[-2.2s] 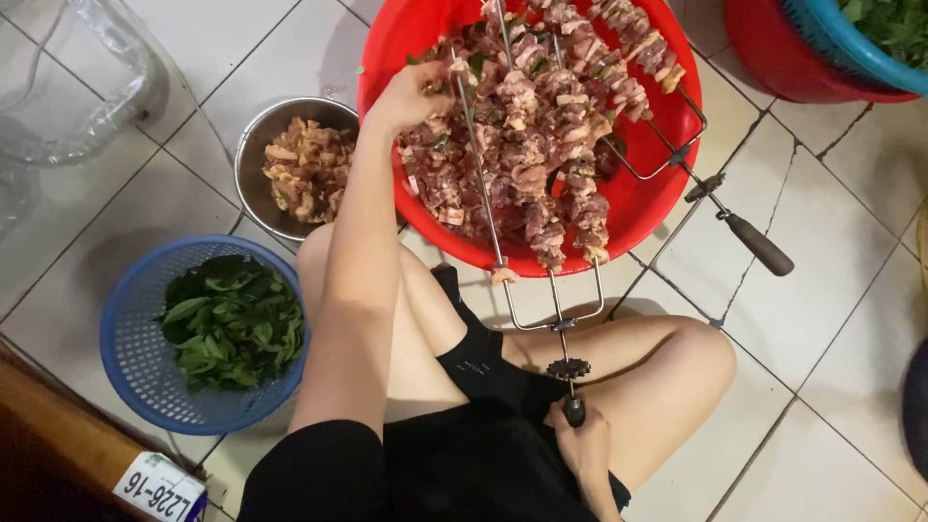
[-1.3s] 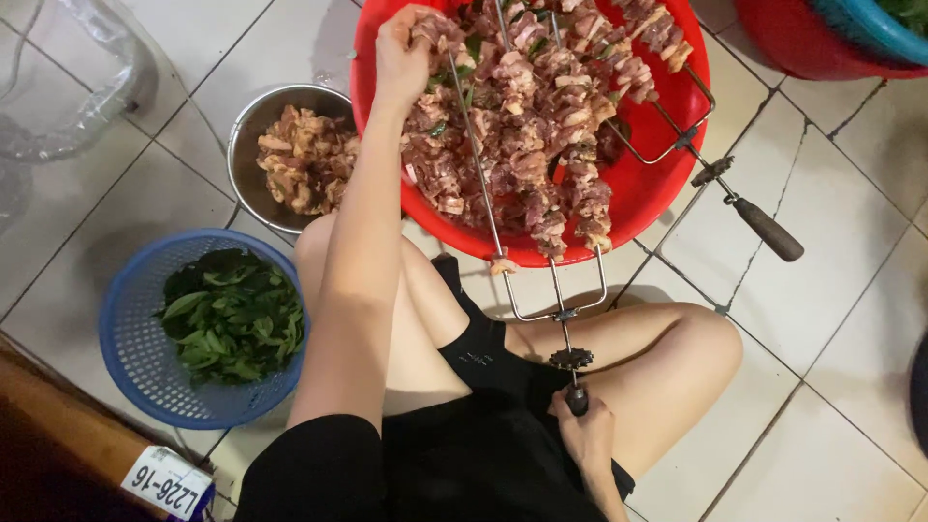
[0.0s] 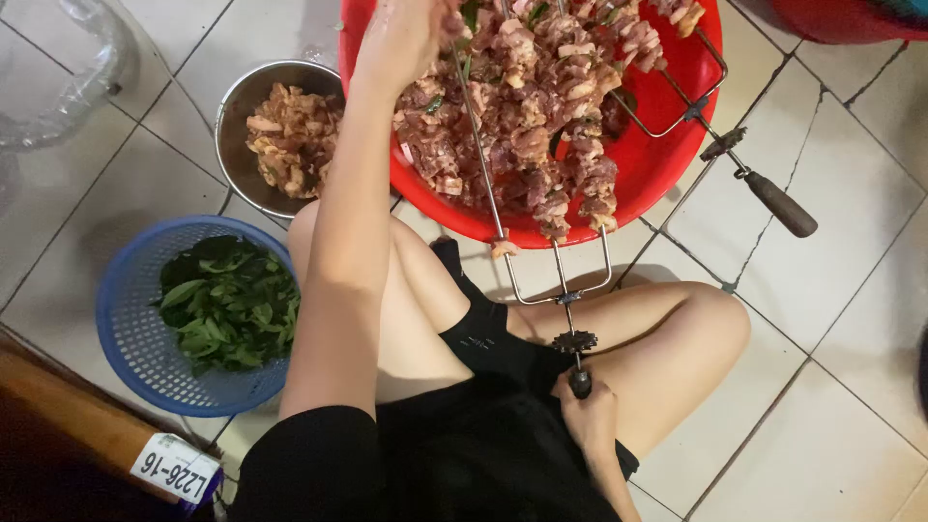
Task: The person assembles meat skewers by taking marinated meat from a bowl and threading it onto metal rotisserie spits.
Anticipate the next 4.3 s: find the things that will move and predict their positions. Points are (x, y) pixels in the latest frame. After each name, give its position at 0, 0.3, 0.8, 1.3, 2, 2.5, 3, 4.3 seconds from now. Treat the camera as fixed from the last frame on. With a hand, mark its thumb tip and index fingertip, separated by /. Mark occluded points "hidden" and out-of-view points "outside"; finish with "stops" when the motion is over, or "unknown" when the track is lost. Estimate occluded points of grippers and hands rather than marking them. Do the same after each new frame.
three-pronged rotisserie spit: (545, 196) (543, 188) (543, 191) (545, 190) (547, 190) (546, 190) (548, 192) (544, 176)
marinated meat chunk: (451, 23) (453, 51) (453, 51) (453, 51) (453, 51) (453, 51) (453, 51) hidden
green leaf: hidden hidden (427, 1) outside (430, 7) (436, 1) (454, 45) (454, 45)
left hand: (438, 13)/outside (426, 22)/(436, 1) outside outside outside outside outside outside

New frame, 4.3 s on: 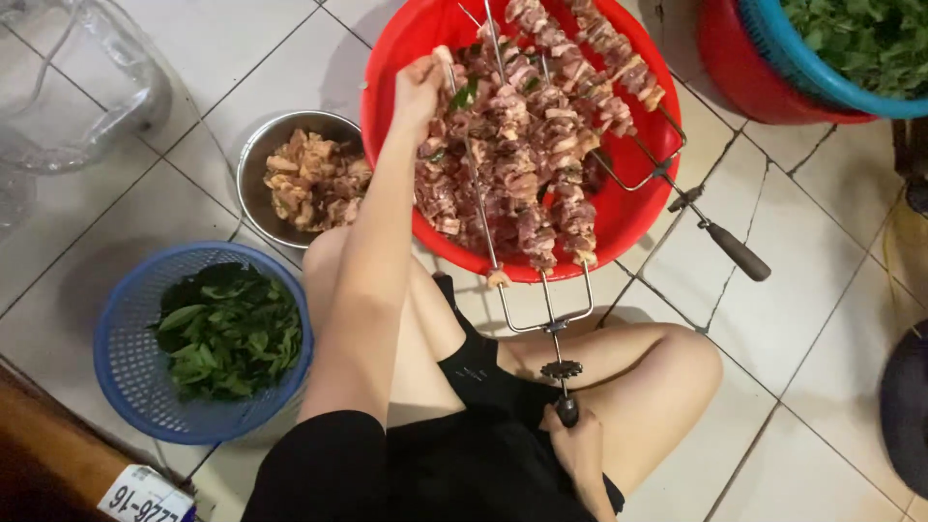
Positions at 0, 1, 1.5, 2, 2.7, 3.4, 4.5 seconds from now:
three-pronged rotisserie spit: (534, 229) (560, 224) (550, 232) (538, 242) (549, 241) (544, 239) (551, 241)
pale fatty meat piece: (442, 57) (493, 93) (434, 81) (455, 71) (487, 115) stops
small green leaf: hidden hidden hidden hidden (467, 68) (475, 66) (478, 104)
left hand: (442, 63)/(453, 63) (469, 113)/(469, 113) (434, 69)/(446, 82) (454, 76)/(464, 65) (461, 94)/(468, 70) (466, 66)/(480, 65) (426, 107)/(428, 101)

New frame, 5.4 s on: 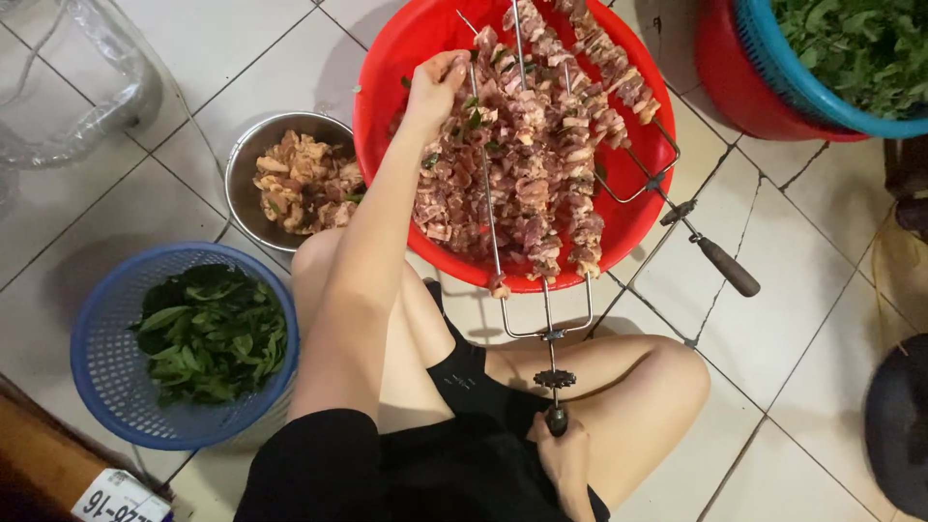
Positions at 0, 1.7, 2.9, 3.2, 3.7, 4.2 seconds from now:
three-pronged rotisserie spit: (539, 236) (515, 220) (525, 238) stops
pink meat piece: (454, 70) (432, 74) (431, 74) (438, 60) (457, 78) (463, 122)
left hand: (466, 70)/(470, 54) (439, 73)/(454, 72) (447, 78)/(456, 63) (444, 68)/(458, 55) (456, 87)/(467, 64) (447, 92)/(453, 92)
right hand: (540, 413)/(552, 416) (521, 397)/(530, 389) (528, 415)/(536, 415) stops

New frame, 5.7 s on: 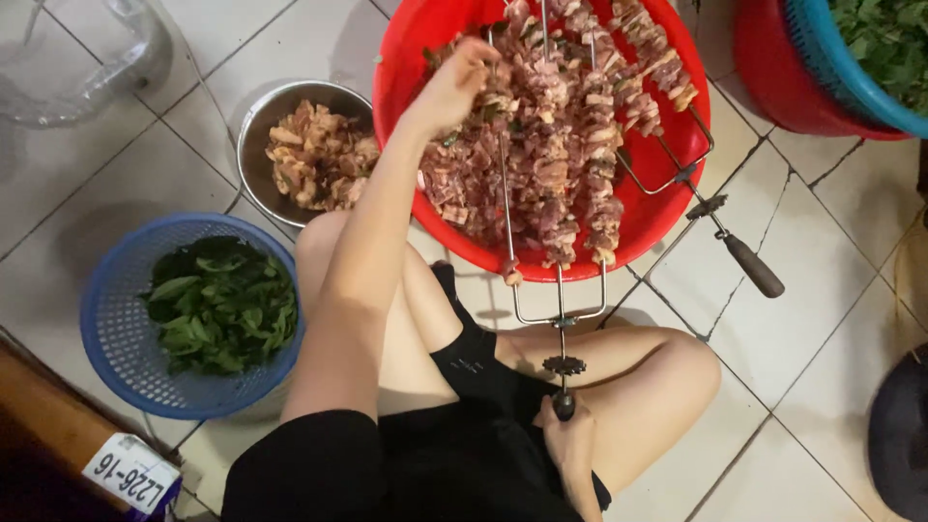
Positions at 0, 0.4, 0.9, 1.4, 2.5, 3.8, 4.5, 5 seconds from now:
reddish meat chunk: hidden hidden hidden hidden hidden (481, 65) (462, 49) (490, 33)
left hand: (481, 72)/(493, 59) (470, 125)/(476, 115) (478, 133)/(482, 76) (468, 149)/(472, 126) (474, 65)/(481, 59) (468, 76)/(475, 61) (467, 43)/(475, 38) (497, 36)/(499, 7)

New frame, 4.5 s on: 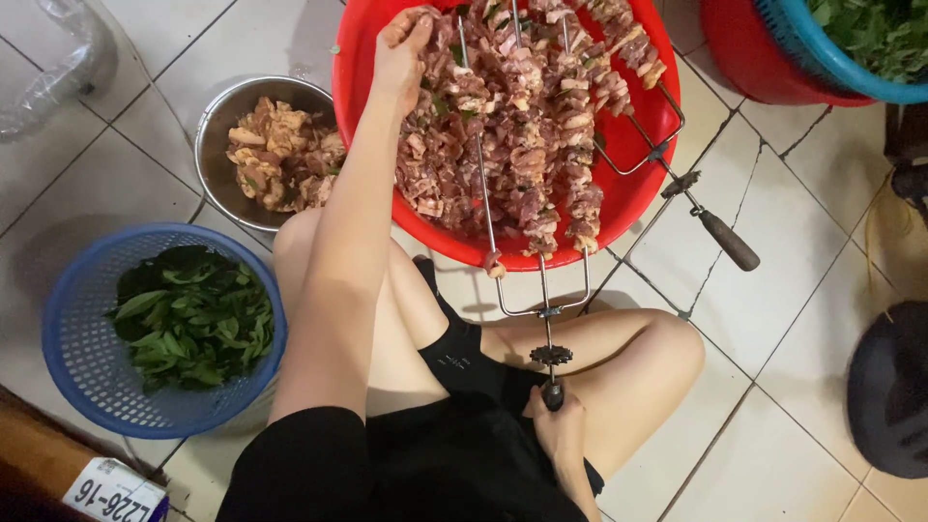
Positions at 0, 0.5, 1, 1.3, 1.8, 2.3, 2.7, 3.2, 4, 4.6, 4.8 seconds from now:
reddish meat chunk: (413, 22) (442, 4) (437, 11) (452, 12) (442, 42) (441, 11) (460, 44) (463, 72) stops
marinated meat strip: hidden hidden hidden hidden hidden hidden hidden (424, 32) (471, 34) (458, 17) (459, 9)
left hand: (426, 19)/(434, 14) (457, 11)/outside (439, 16)/(444, 3) (460, 19)/(469, 7) (435, 47)/(444, 34) (442, 1)/outside (445, 40)/(467, 42) (433, 21)/(444, 30) (468, 41)/(477, 27) (450, 12)/(464, 0) (447, 5)/outside

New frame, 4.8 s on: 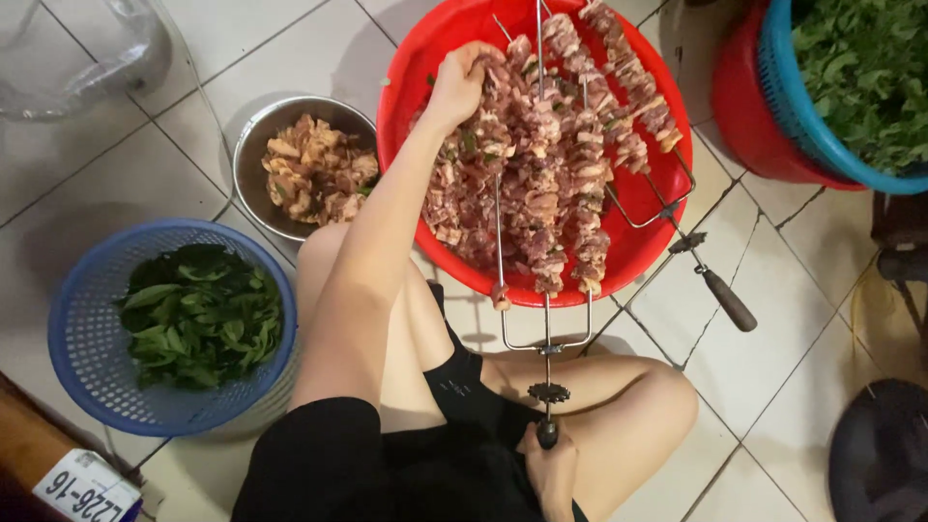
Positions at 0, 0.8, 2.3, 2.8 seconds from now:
marinated meat strip: (493, 71) (484, 85) (503, 114) (503, 114)
green leaf piece: hidden hidden (503, 73) (497, 99)
left hand: (482, 67)/(501, 59) (476, 70)/(483, 67) (498, 66)/(503, 66) (475, 99)/(479, 87)

